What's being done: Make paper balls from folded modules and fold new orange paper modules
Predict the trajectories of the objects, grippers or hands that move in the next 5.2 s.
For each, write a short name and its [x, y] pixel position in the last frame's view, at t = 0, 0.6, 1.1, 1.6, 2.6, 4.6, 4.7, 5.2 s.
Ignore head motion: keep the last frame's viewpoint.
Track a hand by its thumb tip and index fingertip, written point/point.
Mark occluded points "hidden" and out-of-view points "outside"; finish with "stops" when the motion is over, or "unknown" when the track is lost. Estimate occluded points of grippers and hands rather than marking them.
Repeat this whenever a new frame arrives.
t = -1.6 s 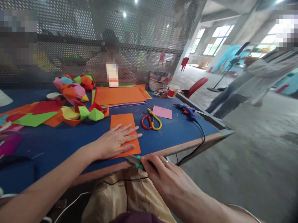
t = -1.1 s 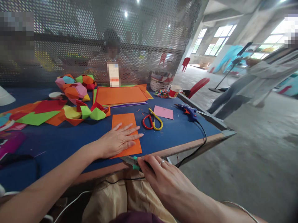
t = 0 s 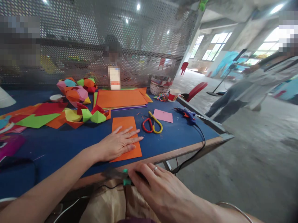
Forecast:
green and black utility knife: [132, 178] [181, 127] [184, 132] stops
orange paper sheet: [125, 137] [125, 137] [125, 137] [125, 137] [120, 136] [109, 151] [110, 148] [106, 146]
small orange paper triangle: [132, 150] [132, 150] [144, 145] [144, 130] [136, 117] stops
left hand: [136, 146]/[142, 139] [131, 149]/[126, 133] [132, 152]/[133, 134] [123, 144]/[123, 134] [115, 159]/[113, 143] unknown
right hand: [142, 189]/[130, 174] [181, 129]/[179, 125] [148, 137]/[144, 140] [151, 124]/[148, 127] unknown

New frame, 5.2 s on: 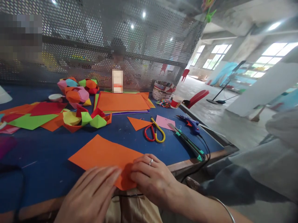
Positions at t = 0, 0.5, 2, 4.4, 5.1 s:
orange paper sheet: [106, 159] [107, 152] [104, 149] [107, 152] [108, 152]
left hand: [104, 187]/[118, 173] [111, 173]/[112, 169] [122, 180]/[125, 158] [120, 195]/[125, 172] [118, 198]/[122, 167]
right hand: [133, 176]/[130, 180] [133, 159]/[134, 164] [132, 149]/[133, 159] [122, 183]/[118, 159] [121, 190]/[120, 167]

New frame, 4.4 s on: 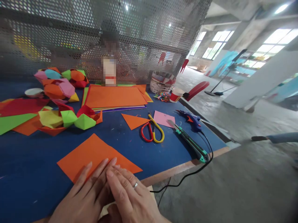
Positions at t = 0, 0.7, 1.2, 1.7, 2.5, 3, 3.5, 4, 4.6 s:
orange paper sheet: [95, 159] [96, 159] [96, 161] [95, 162] [95, 162] [93, 163] [94, 163] [98, 169] [103, 180]
left hand: [113, 206]/[119, 179] [109, 213]/[114, 176] outside/[90, 190] outside/[99, 194] unknown
right hand: [113, 198]/[106, 171] [112, 205]/[112, 177] [103, 216]/[106, 179] [96, 213]/[102, 182] [131, 203]/[137, 171] [134, 201]/[137, 172] [135, 195]/[129, 175] [134, 188]/[122, 159] [121, 196]/[111, 185]

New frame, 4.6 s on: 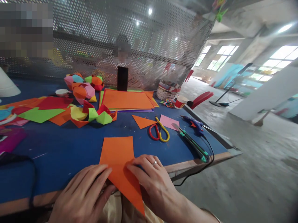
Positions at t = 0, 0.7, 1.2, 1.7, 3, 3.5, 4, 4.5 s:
orange paper sheet: [120, 164] [119, 155] [117, 152] [116, 152] [118, 149] stops
left hand: [109, 183]/[111, 171] [105, 171]/[104, 170] [104, 162]/[99, 169] [103, 163]/[106, 159] [122, 160]/[124, 149] [121, 161]/[125, 149] [122, 163]/[125, 153] [125, 161]/[127, 149]
right hand: [134, 179]/[126, 169] [134, 163]/[135, 168] [129, 154]/[135, 160] [129, 155]/[136, 160] [128, 154]/[130, 147] [130, 153]/[130, 147] [130, 153]/[131, 146] [134, 154]/[133, 141]

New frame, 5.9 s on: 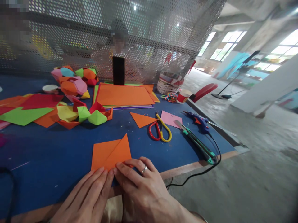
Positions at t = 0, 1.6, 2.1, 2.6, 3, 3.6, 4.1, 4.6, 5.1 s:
green and black utility knife: [197, 143] [197, 143] [197, 143] [197, 143] [197, 143] [200, 145] [172, 171] [170, 172] [172, 189]
orange paper sheet: [111, 155] [111, 158] [111, 158] [112, 158] [113, 158] [114, 158] [117, 158] [118, 158] [119, 161]
right hand: [118, 195]/[112, 171] [118, 190]/[109, 177] [146, 179]/[130, 170] [147, 174]/[132, 165] [180, 140]/[174, 134] [192, 144]/[193, 133] [173, 174]/[165, 158] [169, 174]/[161, 159] [172, 187]/[160, 172]

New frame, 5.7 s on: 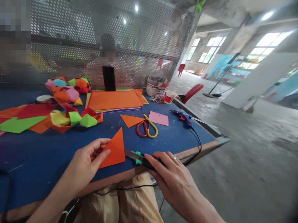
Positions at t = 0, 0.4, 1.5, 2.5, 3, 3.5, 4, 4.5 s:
green and black utility knife: [147, 162] [150, 163] [145, 167] [138, 171] [130, 173] [121, 174] [119, 174] [117, 174]
left hand: [112, 148]/[111, 143] [110, 150]/[113, 138] [111, 162]/[122, 149] [112, 162]/[122, 149] stops
right hand: [155, 167]/[145, 157] [159, 169]/[146, 159] [164, 175]/[145, 164] [151, 184]/[138, 168] [151, 184]/[134, 168] [153, 181]/[132, 169] [149, 182]/[129, 170] [147, 184]/[127, 172]

